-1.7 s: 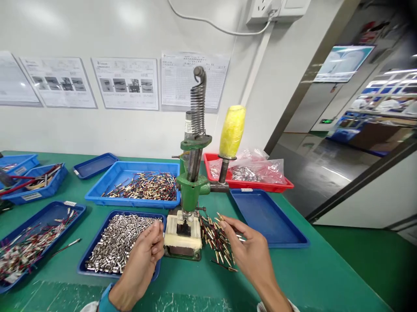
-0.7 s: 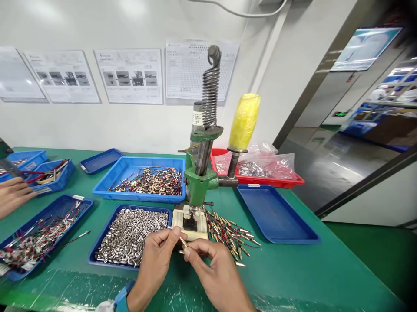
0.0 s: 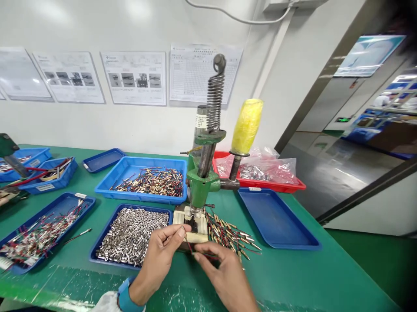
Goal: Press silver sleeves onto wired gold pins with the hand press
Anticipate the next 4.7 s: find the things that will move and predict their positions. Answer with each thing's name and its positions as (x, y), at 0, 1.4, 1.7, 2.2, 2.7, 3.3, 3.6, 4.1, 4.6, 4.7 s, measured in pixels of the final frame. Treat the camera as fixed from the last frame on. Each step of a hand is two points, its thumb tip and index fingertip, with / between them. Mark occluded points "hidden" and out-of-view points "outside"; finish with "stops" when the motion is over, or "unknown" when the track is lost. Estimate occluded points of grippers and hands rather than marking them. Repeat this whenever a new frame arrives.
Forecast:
wired gold pin: (188, 242) (190, 211) hidden hidden hidden hidden hidden hidden hidden hidden
wired gold pin: hidden hidden hidden (215, 244) (191, 242) (183, 239) (185, 240) (189, 242) (188, 212) (190, 212)
silver sleeve: hidden hidden hidden (164, 213) (173, 228) (180, 233) (182, 235) hidden hidden hidden
left hand: (186, 230)/(191, 230) (195, 210)/(197, 210) (162, 184)/(162, 185) (161, 213)/(168, 215) (176, 226)/(178, 236) (178, 231)/(182, 229) (183, 233)/(186, 232) (189, 238)/(193, 236) (196, 202)/(194, 214) (198, 203)/(194, 215)

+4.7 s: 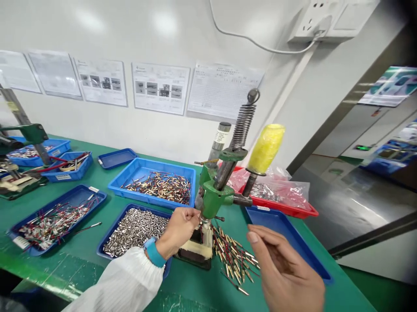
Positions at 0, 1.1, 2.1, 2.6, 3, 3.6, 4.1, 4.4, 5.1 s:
press lever with yellow handle: (265, 149) (265, 149) (265, 149) (265, 149) (265, 149) (265, 149) (265, 149) (265, 149) (287, 160)
wired gold pin: hidden hidden (211, 251) (205, 251) (201, 250) (203, 249) (200, 227) (201, 223) (200, 223)
right hand: (250, 236)/(250, 233) (249, 250)/(245, 244) (219, 257)/(217, 253) (209, 255)/(210, 253) (205, 255)/(206, 254) (208, 255)/(204, 253) (232, 254)/(229, 247) (252, 241)/(251, 235) (278, 159)/(301, 131)

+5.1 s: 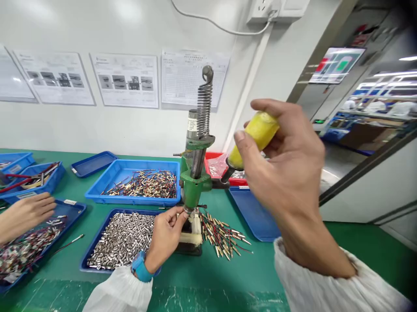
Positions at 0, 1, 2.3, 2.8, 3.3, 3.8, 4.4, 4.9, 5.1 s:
press lever with yellow handle: (253, 139) (236, 130) (236, 130) (236, 130) (236, 130) (236, 130) (256, 139) (258, 147) (236, 131)
wired gold pin: hidden (220, 215) (188, 237) (189, 237) (187, 218) (190, 214) (189, 213) (190, 216) (180, 211)
silver sleeve: hidden (164, 216) (184, 237) hidden hidden hidden hidden hidden hidden
left hand: (190, 211)/(192, 213) (164, 219)/(166, 216) (186, 230)/(189, 234) (189, 237)/(191, 229) (193, 210)/(195, 214) (190, 211)/(195, 209) (189, 212)/(194, 211) (190, 212)/(195, 211) (179, 207)/(183, 205)
right hand: (243, 138)/(259, 108) (222, 211)/(222, 210) (192, 247)/(180, 244) (188, 243)/(189, 240) (206, 234)/(205, 228) (241, 184)/(242, 177) (246, 135)/(260, 111) (243, 134)/(258, 109) (250, 160)/(276, 131)

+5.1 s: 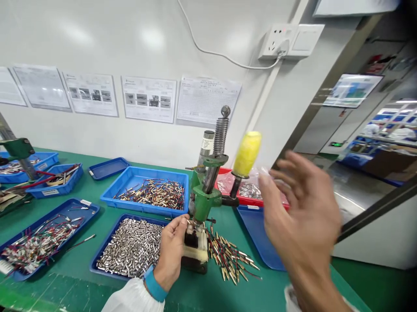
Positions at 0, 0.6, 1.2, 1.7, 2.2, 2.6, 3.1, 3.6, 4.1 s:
wired gold pin: (190, 224) (192, 247) (192, 244) hidden hidden hidden hidden hidden hidden
wired gold pin: hidden hidden hidden hidden (221, 234) (202, 247) (192, 252) (197, 254) (197, 234)
silver sleeve: hidden hidden hidden hidden (174, 231) (185, 239) (190, 246) hidden hidden
left hand: (190, 219)/(192, 217) (190, 246)/(195, 242) (191, 234)/(193, 232) (162, 215)/(167, 210) (175, 232)/(176, 231) (187, 236)/(189, 243) (192, 245)/(190, 241) (198, 251)/(200, 245) (200, 218)/(201, 225)
right hand: (262, 183)/(286, 160) (192, 255)/(187, 249) (202, 254)/(199, 254) (219, 230)/(211, 227) (223, 233)/(222, 233) (207, 253)/(204, 249) (194, 258)/(192, 256) (198, 261)/(196, 260) (220, 254)/(217, 247)

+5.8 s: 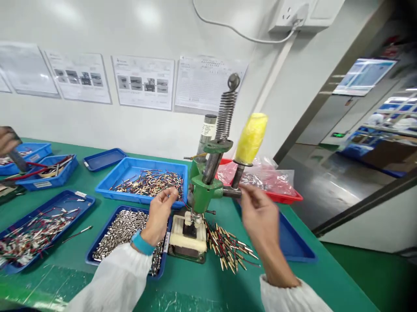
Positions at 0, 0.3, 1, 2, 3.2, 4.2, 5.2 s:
press lever with yellow handle: (251, 139) (251, 139) (251, 139) (251, 139) (271, 148) (248, 137) (248, 137)
wired gold pin: hidden hidden (204, 237) (195, 232) (194, 220) hidden hidden
silver sleeve: hidden hidden (183, 228) (194, 225) hidden hidden hidden
left hand: (177, 191)/(176, 193) (153, 197)/(156, 191) (184, 228)/(184, 231) (196, 226)/(199, 225) (198, 217)/(199, 217) (155, 213)/(159, 210) (182, 226)/(186, 234)

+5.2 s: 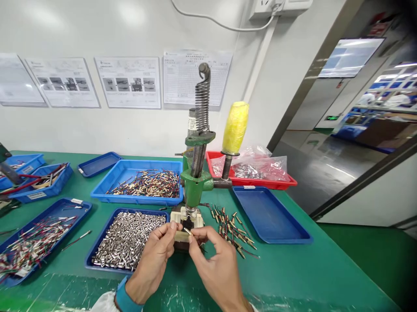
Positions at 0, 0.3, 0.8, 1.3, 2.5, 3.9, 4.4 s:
wired gold pin: (188, 231) (188, 232) (184, 235) (188, 241) (190, 214) hidden hidden
left hand: (177, 222)/(182, 229) (179, 225)/(182, 229) (182, 229)/(185, 226) (188, 226)/(192, 224) (191, 210)/(191, 209) (171, 216)/(166, 239) (175, 222)/(182, 232)
right hand: (192, 236)/(190, 237) (193, 237)/(190, 239) (186, 238)/(183, 242) (192, 236)/(190, 237) unknown

